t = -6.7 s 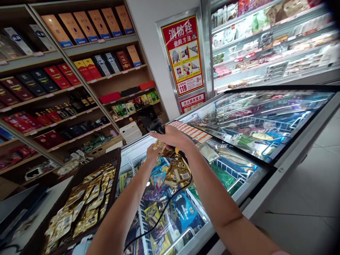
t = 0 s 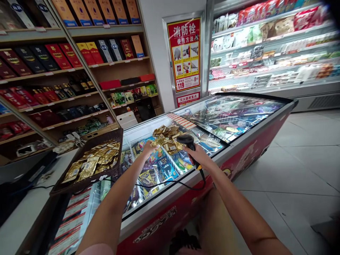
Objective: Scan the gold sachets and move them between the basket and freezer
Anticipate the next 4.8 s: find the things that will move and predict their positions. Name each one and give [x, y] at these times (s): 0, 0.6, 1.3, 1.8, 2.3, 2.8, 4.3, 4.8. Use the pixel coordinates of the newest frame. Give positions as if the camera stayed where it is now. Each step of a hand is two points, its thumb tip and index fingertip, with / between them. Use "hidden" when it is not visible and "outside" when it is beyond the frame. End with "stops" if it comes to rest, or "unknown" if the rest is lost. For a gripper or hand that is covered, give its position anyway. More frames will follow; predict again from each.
black and yellow barcode scanner: [189, 143] [157, 150] [149, 152] [151, 156] [162, 148] [203, 140] [144, 159] [145, 160]
gold sachet: [148, 146] [138, 145] [137, 144] [128, 146] [90, 156] hidden hidden hidden
gold sachet: hidden hidden hidden hidden hidden [172, 144] [134, 149] [131, 148]
right hand: [182, 147]/[187, 150] [152, 156]/[159, 159] [144, 159]/[152, 160] [144, 162]/[152, 164] [158, 155]/[166, 160] [197, 141]/[201, 146] [139, 168]/[146, 168] [140, 168]/[148, 169]

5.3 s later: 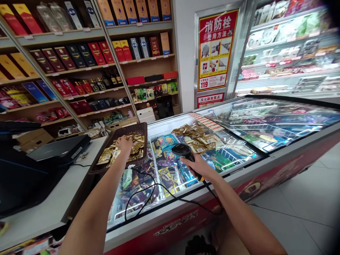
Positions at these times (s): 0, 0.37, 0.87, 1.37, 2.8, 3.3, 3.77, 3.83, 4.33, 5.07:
black and yellow barcode scanner: [185, 153] [216, 149] [242, 147] [207, 151] [183, 158] [194, 155] [230, 152] [229, 152] [205, 153] [188, 157]
gold sachet: hidden hidden [207, 136] [176, 138] hidden hidden hidden hidden hidden hidden
gold sachet: hidden hidden hidden hidden hidden hidden [204, 142] [204, 142] [179, 140] [170, 143]
left hand: [133, 136]/[129, 134] [187, 137]/[187, 138] [206, 136]/[202, 134] [172, 136]/[172, 137] unknown
right hand: [180, 159]/[186, 162] [210, 153]/[214, 158] [235, 151]/[238, 157] [202, 158]/[204, 160] [179, 165]/[185, 169] [190, 162]/[194, 165] [224, 156]/[226, 161] [224, 156]/[226, 161] [200, 160]/[203, 164] [183, 165]/[189, 170]

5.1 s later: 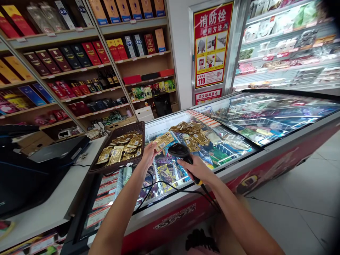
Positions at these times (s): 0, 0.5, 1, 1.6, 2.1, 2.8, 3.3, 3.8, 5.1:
black and yellow barcode scanner: [182, 153] [176, 155] [176, 155] [218, 148] [203, 150] [195, 151] [193, 154] [179, 160] [228, 148]
gold sachet: [164, 141] [135, 137] [124, 137] hidden hidden hidden hidden hidden hidden
gold sachet: hidden hidden hidden [189, 142] [185, 150] [181, 161] [172, 148] [164, 147] hidden
left hand: [157, 143]/[157, 144] [134, 139]/[135, 138] [119, 129]/[122, 129] [192, 144]/[185, 139] unknown
right hand: [177, 161]/[183, 166] [172, 163]/[178, 166] [171, 162]/[178, 166] [213, 152]/[216, 158] [197, 157]/[200, 159] [189, 159]/[194, 161] [188, 161]/[194, 164] [176, 169]/[181, 169] [224, 153]/[224, 158]

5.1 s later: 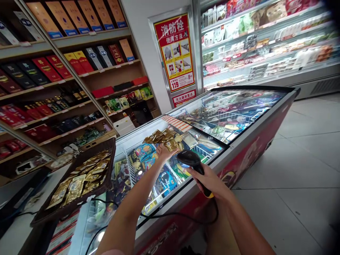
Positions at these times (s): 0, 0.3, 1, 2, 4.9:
black and yellow barcode scanner: [192, 161] [182, 164] [175, 167] [149, 178] [146, 148]
gold sachet: [172, 147] [168, 151] [156, 163] [78, 180] hidden
right hand: [187, 169]/[190, 171] [177, 172]/[182, 174] [169, 176]/[176, 179] [141, 185]/[150, 190] [140, 150]/[146, 154]

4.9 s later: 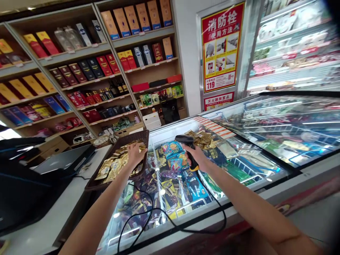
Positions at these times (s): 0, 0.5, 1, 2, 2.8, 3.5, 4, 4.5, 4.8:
black and yellow barcode scanner: [188, 144] [190, 140] [192, 136] [190, 138] [199, 134] [198, 134] [198, 135] [196, 136] [187, 141]
gold sachet: hidden hidden hidden hidden hidden [185, 143] [182, 144] [172, 134] [173, 133]
left hand: [146, 149]/[144, 145] [183, 138]/[181, 135] [181, 142]/[177, 134] unknown

